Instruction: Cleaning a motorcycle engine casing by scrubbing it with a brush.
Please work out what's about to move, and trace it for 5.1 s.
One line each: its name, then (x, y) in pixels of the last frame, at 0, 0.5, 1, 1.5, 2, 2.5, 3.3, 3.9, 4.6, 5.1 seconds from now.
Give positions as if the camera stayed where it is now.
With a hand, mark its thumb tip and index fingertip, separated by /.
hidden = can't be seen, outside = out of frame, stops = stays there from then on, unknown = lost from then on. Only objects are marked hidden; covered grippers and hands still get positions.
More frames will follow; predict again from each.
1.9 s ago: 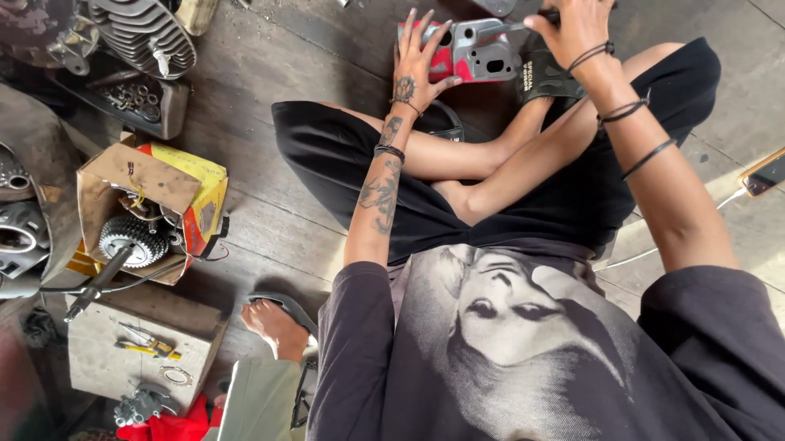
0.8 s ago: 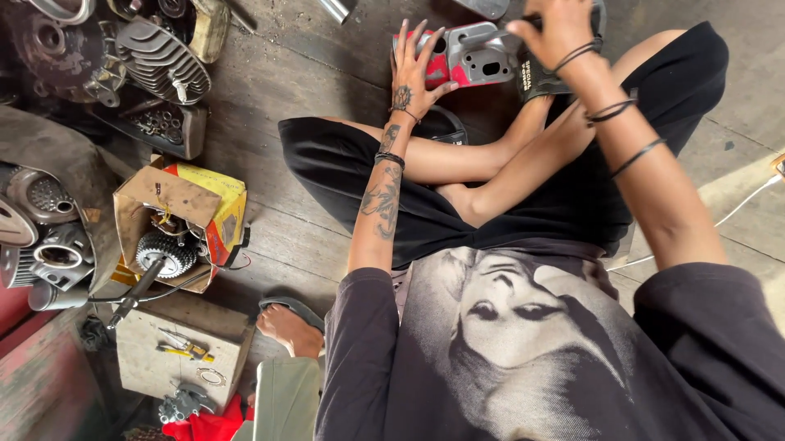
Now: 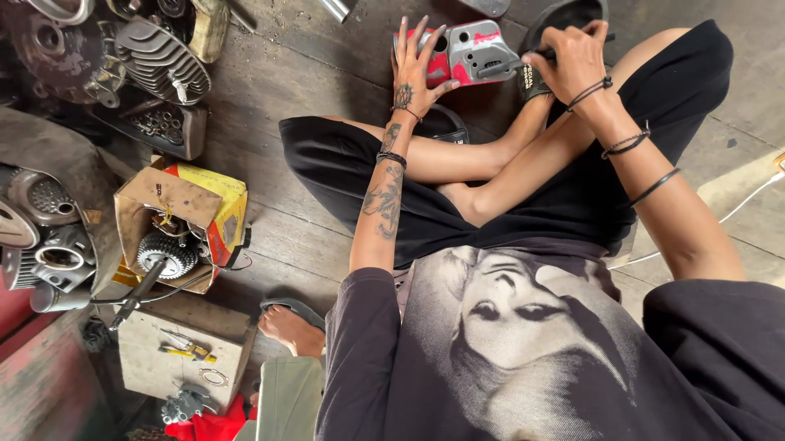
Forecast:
slim dark-handled brush: (535, 58) (528, 68) (525, 60) (556, 58) (526, 38) (534, 11) (506, 50) (496, 59) (544, 59) (532, 57)
left hand: (471, 88)/(446, 28) (468, 86)/(443, 28) (466, 87)/(440, 28) (468, 87)/(443, 29) (467, 86)/(443, 27) (469, 87)/(444, 27) (446, 89)/(445, 25) stops
right hand: (525, 55)/(544, 54) (522, 65)/(539, 62) (509, 58)/(530, 56) (549, 51)/(570, 54) (515, 41)/(534, 37) (522, 15)/(542, 7) (494, 45)/(503, 30) (484, 54)/(494, 43) (529, 66)/(547, 56) (514, 55)/(535, 47)

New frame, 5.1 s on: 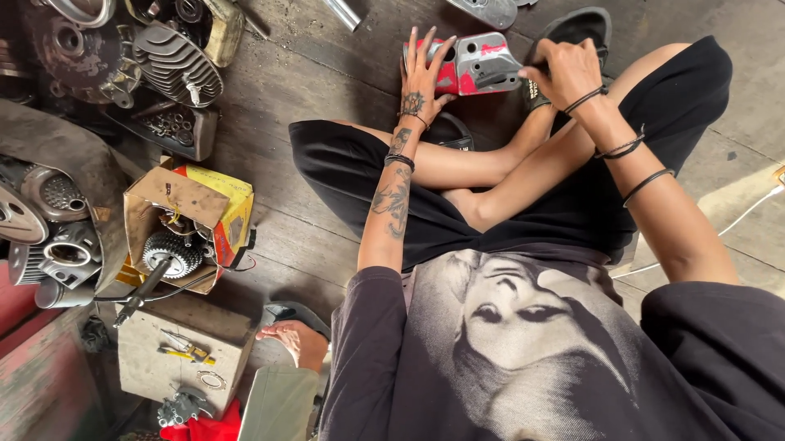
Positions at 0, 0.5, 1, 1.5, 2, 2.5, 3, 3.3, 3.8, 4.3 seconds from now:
red and silver metal engine casing: (466, 65) (466, 66) (467, 65) (467, 67) (464, 65) (463, 63) (459, 64) (458, 61) (462, 56) (451, 57)
slim dark-handled brush: (540, 69) (526, 56) (533, 56) (565, 60) (564, 78) (517, 76) (515, 62) (516, 69) (528, 53) (507, 63)
left hand: (451, 100)/(454, 39) (451, 100)/(454, 38) (451, 99)/(456, 38) (451, 99)/(455, 38) (448, 98)/(453, 37) (448, 97)/(452, 35) (448, 98)/(450, 36) (447, 95)/(451, 33) (447, 90)/(450, 28) (441, 83)/(442, 23)
right hand: (522, 66)/(543, 59) (510, 63)/(529, 55) (517, 59)/(537, 52) (555, 57)/(576, 60) (553, 85)/(575, 83) (506, 77)/(510, 65) (506, 68)/(510, 56) (510, 72)/(510, 61) (517, 65)/(518, 51) (497, 74)/(497, 65)

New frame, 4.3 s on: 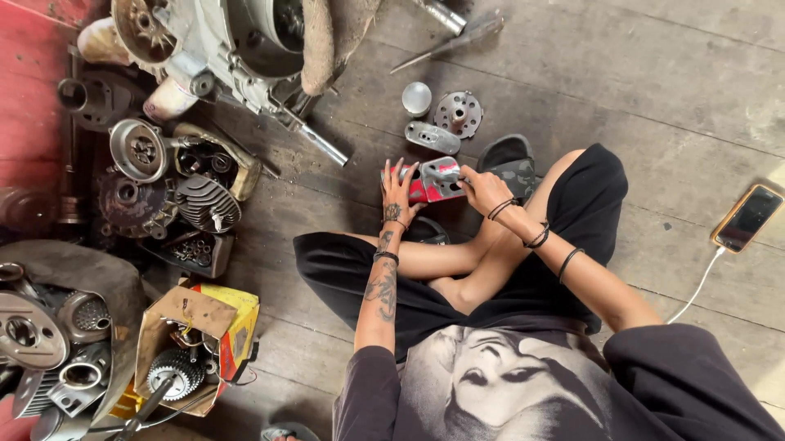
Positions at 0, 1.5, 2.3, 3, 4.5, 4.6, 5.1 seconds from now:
slim dark-handled brush: (469, 179) (465, 196) (462, 194) (474, 179) (448, 161) (450, 155) (462, 138)
right hand: (463, 186)/(462, 181) (464, 195)/(466, 188) (461, 194)/(463, 187) (465, 184)/(468, 180) (450, 157)/(448, 153) (449, 153)/(450, 149) (453, 141)/(455, 136)

